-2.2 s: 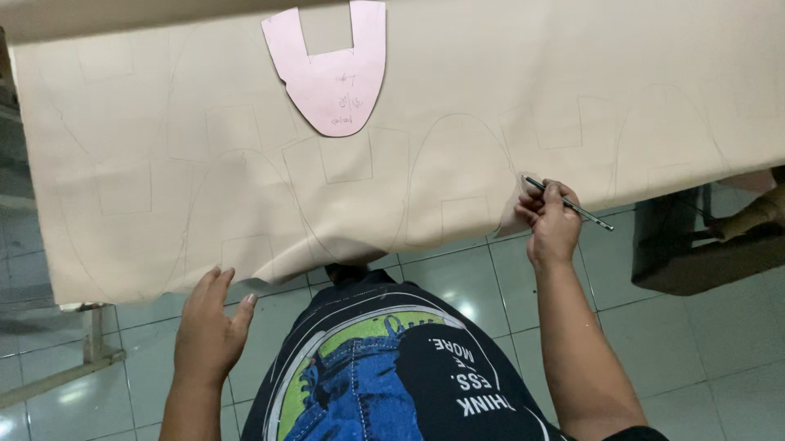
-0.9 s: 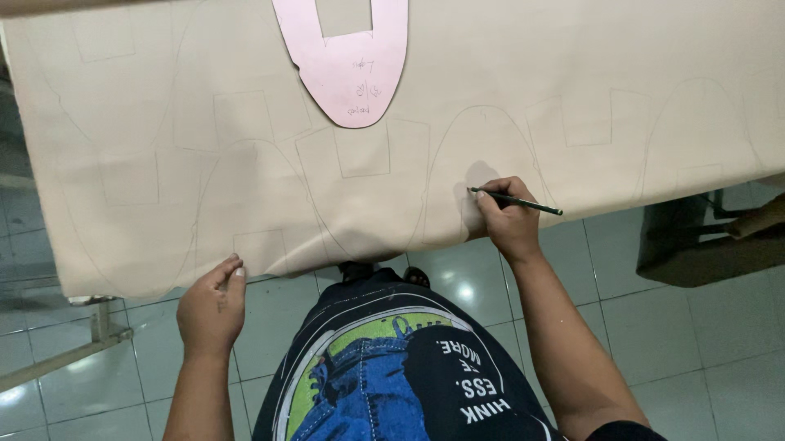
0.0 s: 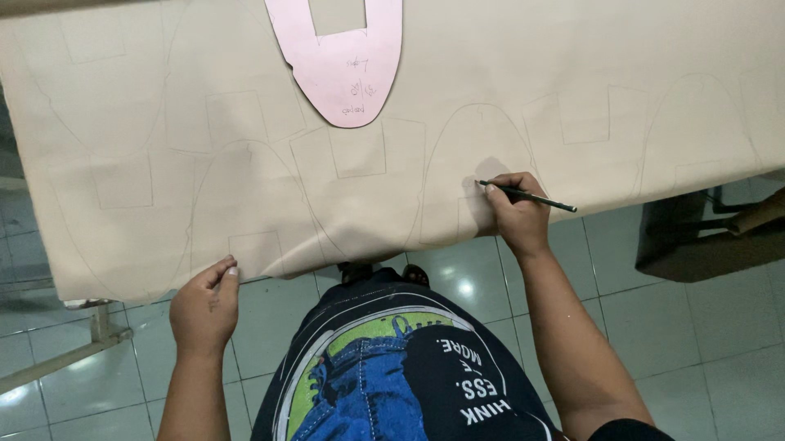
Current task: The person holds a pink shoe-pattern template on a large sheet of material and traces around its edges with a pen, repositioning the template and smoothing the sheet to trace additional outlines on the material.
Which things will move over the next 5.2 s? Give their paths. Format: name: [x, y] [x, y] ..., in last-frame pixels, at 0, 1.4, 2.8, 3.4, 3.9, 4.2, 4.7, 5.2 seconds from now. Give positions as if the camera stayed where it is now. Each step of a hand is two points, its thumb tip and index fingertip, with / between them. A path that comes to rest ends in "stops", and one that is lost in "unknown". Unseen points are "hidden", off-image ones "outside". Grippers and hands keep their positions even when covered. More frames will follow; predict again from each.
dark green pencil: [527, 196] [588, 209] [553, 187] [516, 209] [549, 213] [532, 223] [552, 227] [593, 196]
left hand: [233, 270]/[233, 263] [236, 271]/[234, 262] [337, 215]/[313, 181] [339, 220]/[316, 187] [335, 224]/[311, 192] [335, 223]/[311, 190] [335, 223]/[312, 189] [333, 194]/[319, 173]
right hand: [490, 187]/[496, 183] [553, 192]/[555, 193] [531, 176]/[519, 178] [493, 198]/[487, 191] [522, 196]/[515, 190] [511, 209]/[505, 201] [534, 212]/[531, 203] [570, 191]/[556, 190]

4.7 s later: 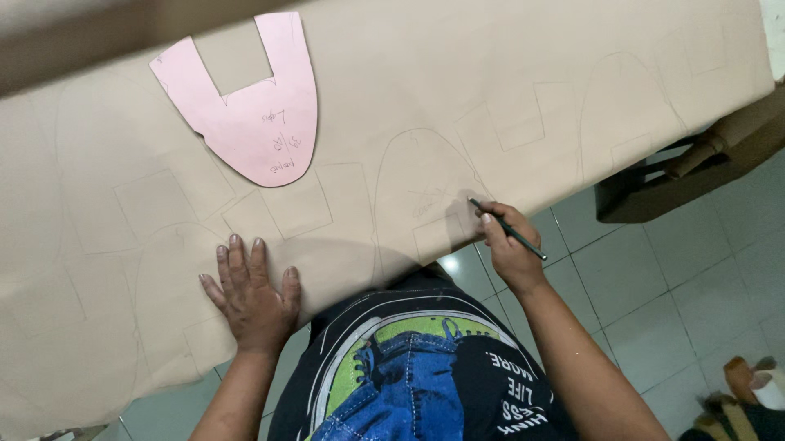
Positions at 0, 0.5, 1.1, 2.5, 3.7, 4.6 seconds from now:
pink shoe-pattern template: [254, 110] [254, 110] [263, 104] [425, 89] [639, 250] [565, 204]
dark green pencil: [508, 229] [539, 190] [364, 65] [478, 151] [631, 295] [600, 261]
left hand: [292, 273]/[257, 245] [280, 248]/[260, 229] [223, 149]/[218, 145] [123, 311]/[85, 301] [303, 214]/[275, 183] [293, 208]/[263, 179]
right hand: [487, 218]/[482, 208] [517, 189]/[504, 190] [351, 88]/[346, 81] [451, 159]/[452, 154] [620, 286]/[619, 283] [581, 265]/[579, 259]

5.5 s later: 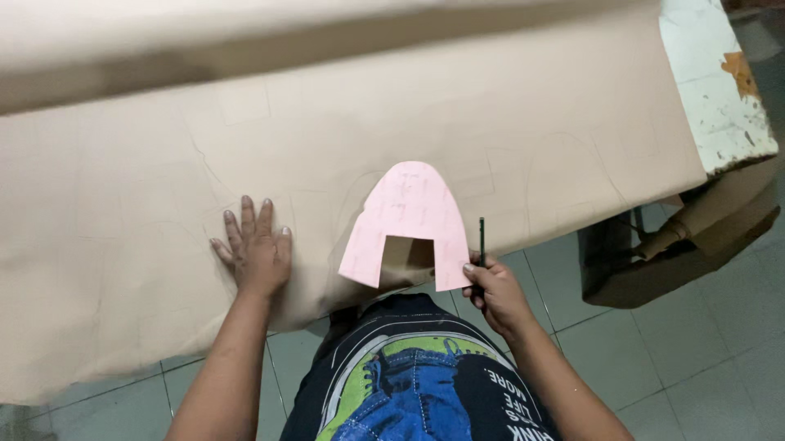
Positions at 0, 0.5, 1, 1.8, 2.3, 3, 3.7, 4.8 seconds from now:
pink shoe-pattern template: [408, 220] [246, 260] [183, 421] outside outside outside outside outside
dark green pencil: [482, 255] [423, 229] [379, 202] [319, 157] [320, 176] [157, 90] [227, 169] [110, 200]
left hand: [287, 228]/[267, 197] [187, 284]/[205, 278] [183, 377]/[224, 356] [124, 411]/[161, 380] [115, 406]/[146, 380] [121, 436]/[165, 397] [138, 418]/[174, 384] outside/[36, 408]
right hand: [467, 265]/[461, 261] [406, 242]/[396, 244] [354, 218]/[349, 215] [290, 169]/[286, 163] [293, 185]/[292, 183] [115, 85]/[112, 77] [202, 181]/[198, 185] [86, 213]/[83, 209]

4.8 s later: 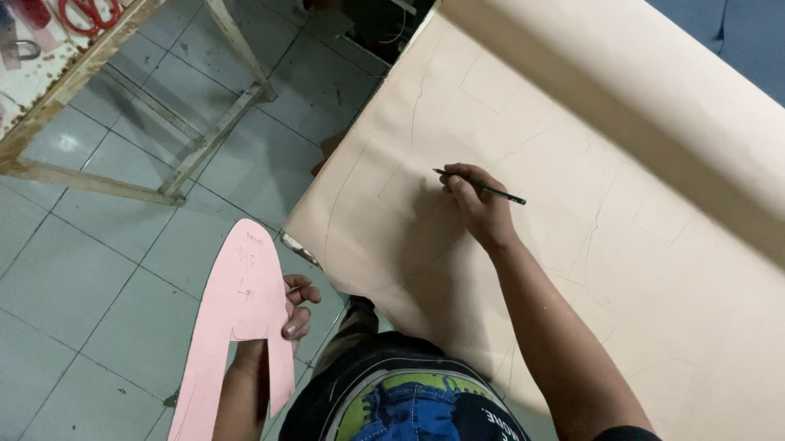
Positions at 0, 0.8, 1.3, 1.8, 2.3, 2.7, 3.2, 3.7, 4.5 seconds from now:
pink shoe-pattern template: [243, 318] [389, 270] [561, 361] [698, 312] [690, 306] stops
dark green pencil: [481, 186] [520, 282] [635, 430] [766, 371] [736, 345] [744, 338] [750, 337] [751, 337] [745, 336]
left hand: [261, 273]/[303, 284] [342, 242]/[353, 236] [526, 313]/[532, 314] [595, 323]/[603, 304] [606, 315]/[611, 301] [605, 315]/[608, 300] [609, 316]/[610, 302] [606, 310]/[612, 301] [609, 320]/[611, 310]
right hand: [458, 180]/[451, 168] [500, 287]/[484, 266] [605, 431]/[601, 412] [734, 372]/[731, 359] [713, 350]/[720, 347] [716, 350]/[718, 350] [723, 346]/[722, 345] stops

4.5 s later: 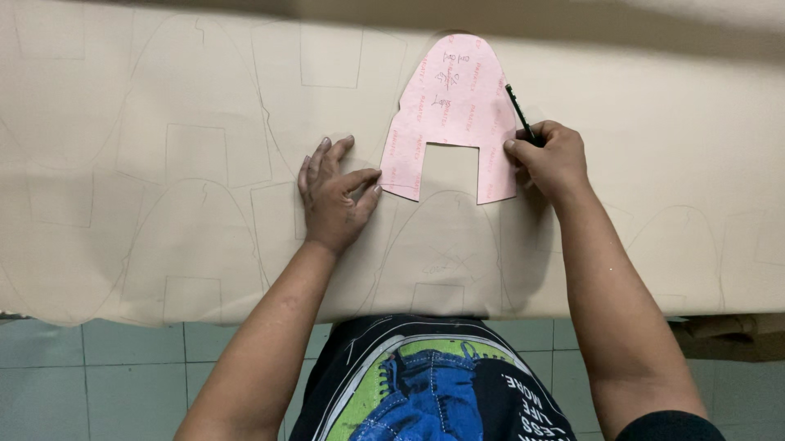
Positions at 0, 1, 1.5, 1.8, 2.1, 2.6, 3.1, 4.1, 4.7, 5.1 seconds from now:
dark green pencil: [522, 119] [529, 116] [529, 116] [530, 117] [529, 117] [525, 118] [527, 119] [522, 120] [515, 122] [507, 112]
left hand: [379, 190]/[378, 178] [377, 191]/[380, 174] [377, 192]/[380, 175] [378, 192]/[380, 175] [378, 193]/[381, 175] [377, 193]/[380, 174] [376, 192]/[380, 174] [374, 192]/[378, 174] [375, 192]/[382, 172] [479, 193]/[448, 132]

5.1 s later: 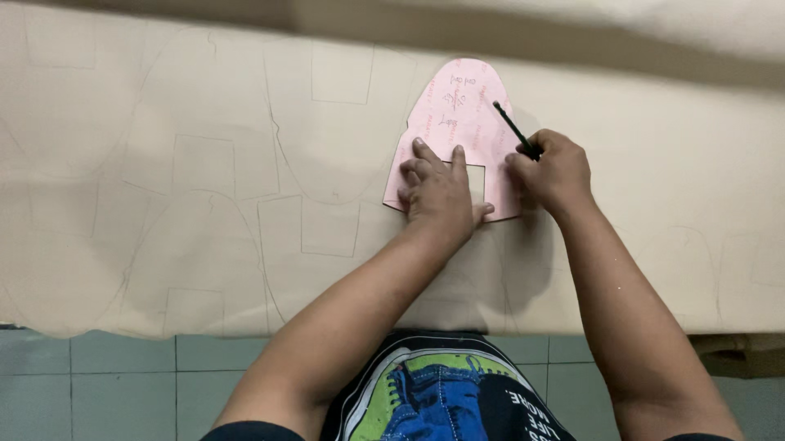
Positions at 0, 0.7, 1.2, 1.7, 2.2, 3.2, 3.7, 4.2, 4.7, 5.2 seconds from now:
dark green pencil: [515, 131] [399, 163] [472, 29] [564, 139] [568, 230] [523, 202] [506, 170] [470, 212] [469, 234] [429, 229]
left hand: [487, 209]/[457, 149] [503, 208]/[466, 155] [492, 212]/[483, 118] [496, 213]/[481, 120] [499, 215]/[483, 120] [471, 179]/[477, 120] [419, 171]/[428, 137] [411, 179]/[433, 135] [404, 202]/[437, 134] [405, 202]/[438, 133]
right hand: [509, 150]/[522, 155] [390, 177]/[392, 174] [439, 31]/[448, 25] [539, 134]/[543, 131] [544, 225]/[549, 219] [504, 197]/[508, 192] [483, 168]/[489, 163] [449, 209]/[451, 201] [445, 230]/[448, 224] [409, 223]/[403, 212]

